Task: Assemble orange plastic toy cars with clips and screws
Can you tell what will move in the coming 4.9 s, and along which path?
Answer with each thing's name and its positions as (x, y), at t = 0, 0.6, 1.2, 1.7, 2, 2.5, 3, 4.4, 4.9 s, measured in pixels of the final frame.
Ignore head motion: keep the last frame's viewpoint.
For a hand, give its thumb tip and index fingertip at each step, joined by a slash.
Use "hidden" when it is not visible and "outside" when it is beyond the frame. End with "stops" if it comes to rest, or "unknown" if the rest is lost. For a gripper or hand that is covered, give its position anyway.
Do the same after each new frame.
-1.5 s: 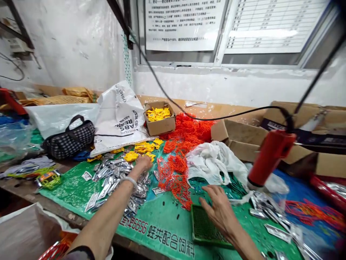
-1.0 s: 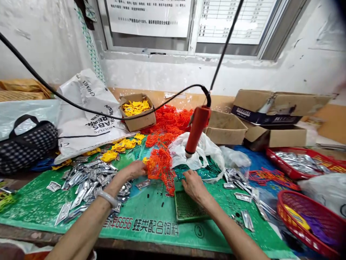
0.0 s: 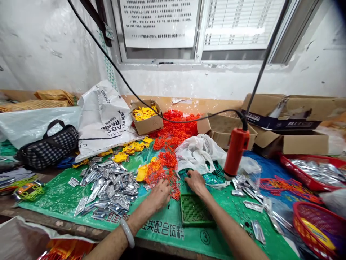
orange plastic toy car frame: (171, 185) (158, 189) (165, 202) (163, 222) (163, 212) (163, 206) (163, 207) (168, 221) (166, 231)
teal plastic toy part: (188, 174) (170, 190) (166, 196) (166, 205) (177, 199) (173, 208) (169, 210) (167, 217) (166, 225)
red electric screwdriver: (236, 152) (236, 152) (236, 152) (236, 152) (236, 152) (236, 152) (236, 152) (236, 152) (197, 139)
left hand: (168, 192)/(172, 195) (153, 183)/(161, 186) (172, 207)/(167, 195) (165, 209)/(167, 201) (162, 209)/(161, 195) (164, 203)/(164, 197) (165, 203)/(165, 200) (171, 217)/(168, 203) (169, 225)/(167, 210)
right hand: (184, 175)/(186, 172) (173, 187)/(168, 184) (171, 199)/(164, 191) (176, 211)/(155, 204) (175, 206)/(170, 193) (172, 214)/(171, 197) (169, 216)/(170, 201) unknown

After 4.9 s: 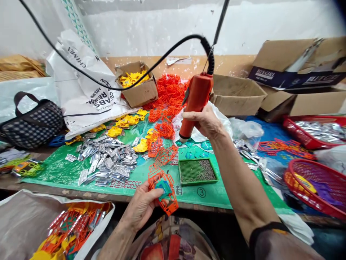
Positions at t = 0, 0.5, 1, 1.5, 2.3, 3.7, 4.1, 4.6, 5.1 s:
orange plastic toy car frame: (164, 193) (171, 192) stops
teal plastic toy part: (163, 188) (172, 188) stops
red electric screwdriver: (195, 105) (204, 136) (204, 139) (204, 141) (219, 134) (217, 151) (225, 147) (211, 146) (209, 147)
left hand: (165, 189)/(164, 176) (176, 188)/(174, 177) (175, 188)/(174, 177) (176, 188)/(175, 177) (177, 187)/(176, 177) (178, 189)/(177, 184) (177, 188)/(178, 181) (175, 185)/(175, 179) (173, 185)/(173, 180)
right hand: (181, 116)/(187, 106) (184, 153)/(188, 152) (184, 153)/(187, 155) (183, 154)/(187, 155) (191, 150)/(195, 150) (179, 170)/(183, 155) (188, 165)/(193, 154) (189, 157)/(193, 159) (187, 158)/(193, 159)

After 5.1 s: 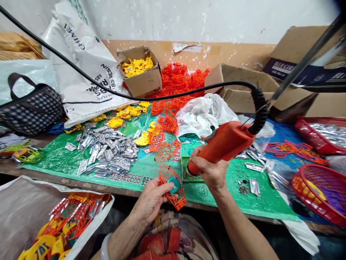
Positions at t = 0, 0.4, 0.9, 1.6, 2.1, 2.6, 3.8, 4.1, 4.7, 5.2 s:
red electric screwdriver: (221, 147) (218, 147) (255, 145) (259, 153) (255, 158) (257, 157) (227, 151) (226, 151) (263, 147) (256, 158)
right hand: (192, 156)/(198, 157) (191, 157)/(195, 159) (205, 159)/(215, 151) (200, 168)/(210, 156) (196, 173)/(202, 170) (200, 170)/(205, 155) (194, 160)/(200, 164) (194, 160)/(199, 162) (211, 159)/(222, 148) (200, 173)/(211, 147)

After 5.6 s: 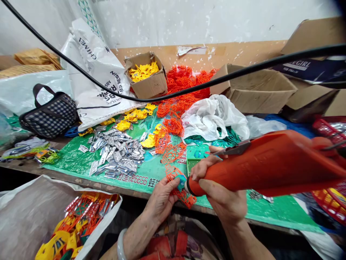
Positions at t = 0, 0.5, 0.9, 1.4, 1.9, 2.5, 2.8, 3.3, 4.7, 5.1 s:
orange plastic toy car frame: (181, 188) (180, 188) (181, 189) (181, 189) (179, 187) (181, 190) (178, 195) (186, 213) (202, 253) (190, 212)
teal plastic toy part: (181, 183) (181, 183) (182, 184) (182, 184) (181, 183) (181, 186) (179, 194) (189, 219) (202, 253) (190, 211)
red electric screwdriver: (262, 165) (258, 166) (258, 171) (261, 177) (251, 183) (245, 162) (219, 154) hidden (226, 104) (226, 104)
left hand: (182, 178)/(183, 175) (183, 177)/(183, 175) (184, 179)/(184, 178) (183, 178)/(185, 178) (182, 177)/(184, 175) (180, 181)/(181, 178) (180, 189)/(179, 180) (185, 211)/(185, 199) (206, 249)/(201, 218) (189, 205)/(187, 192)
right hand: (200, 178)/(209, 162) (194, 178)/(201, 168) (192, 178)/(200, 162) (189, 181)/(199, 167) (184, 183)/(195, 170) (198, 164)/(204, 166) (191, 154)/(200, 152) unknown

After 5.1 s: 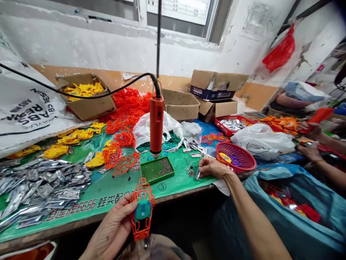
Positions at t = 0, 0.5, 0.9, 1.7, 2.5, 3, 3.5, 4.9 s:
orange plastic toy car frame: (142, 211) (135, 189) (124, 199) (136, 189) (133, 189) (134, 191) (136, 192) (143, 190)
teal plastic toy part: (143, 209) (140, 191) hidden hidden hidden hidden hidden hidden
silver clip panel: (199, 173) (162, 177) (135, 193) (128, 200) (132, 204) hidden hidden (140, 201)
left hand: (141, 204)/(139, 194) (132, 199)/(131, 188) (124, 211)/(117, 208) (131, 202)/(137, 193) (134, 207)/(134, 196) (133, 209)/(137, 203) (135, 208)/(139, 204) (129, 209)/(134, 203)
right hand: (196, 169)/(199, 167) (167, 178)/(168, 178) (140, 189)/(145, 192) (137, 204)/(133, 200) (143, 201)/(139, 204) (147, 204)/(141, 205) (148, 204)/(142, 200) (153, 207)/(148, 198)

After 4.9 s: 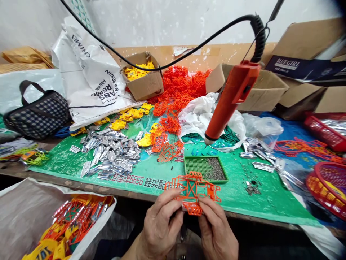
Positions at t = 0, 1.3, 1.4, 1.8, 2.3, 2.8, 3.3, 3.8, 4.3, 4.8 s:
orange plastic toy car frame: (192, 191) (191, 195) (192, 195) (194, 195) (190, 195) (188, 211) (185, 211) (171, 194) (172, 191) (174, 188)
red electric screwdriver: (231, 102) (231, 102) (231, 102) (231, 102) (231, 102) (231, 102) (231, 102) (231, 102) (231, 95) (213, 122)
silver clip panel: (189, 204) (189, 205) (189, 204) (188, 206) (187, 209) (188, 213) (187, 205) (168, 189) (172, 184) (174, 183)
left hand: (176, 207)/(184, 205) (178, 210)/(184, 213) (178, 211)/(184, 214) (180, 211)/(186, 214) (180, 209)/(189, 206) (191, 221)/(195, 221) (190, 216)/(190, 216) (174, 190)/(175, 189) (178, 185)/(178, 183) (178, 181)/(178, 183)
right hand: (202, 215)/(198, 204) (197, 218)/(192, 208) (198, 217)/(191, 207) (199, 215)/(191, 205) (199, 214)/(193, 204) (195, 218)/(193, 211) (191, 209)/(191, 203) unknown

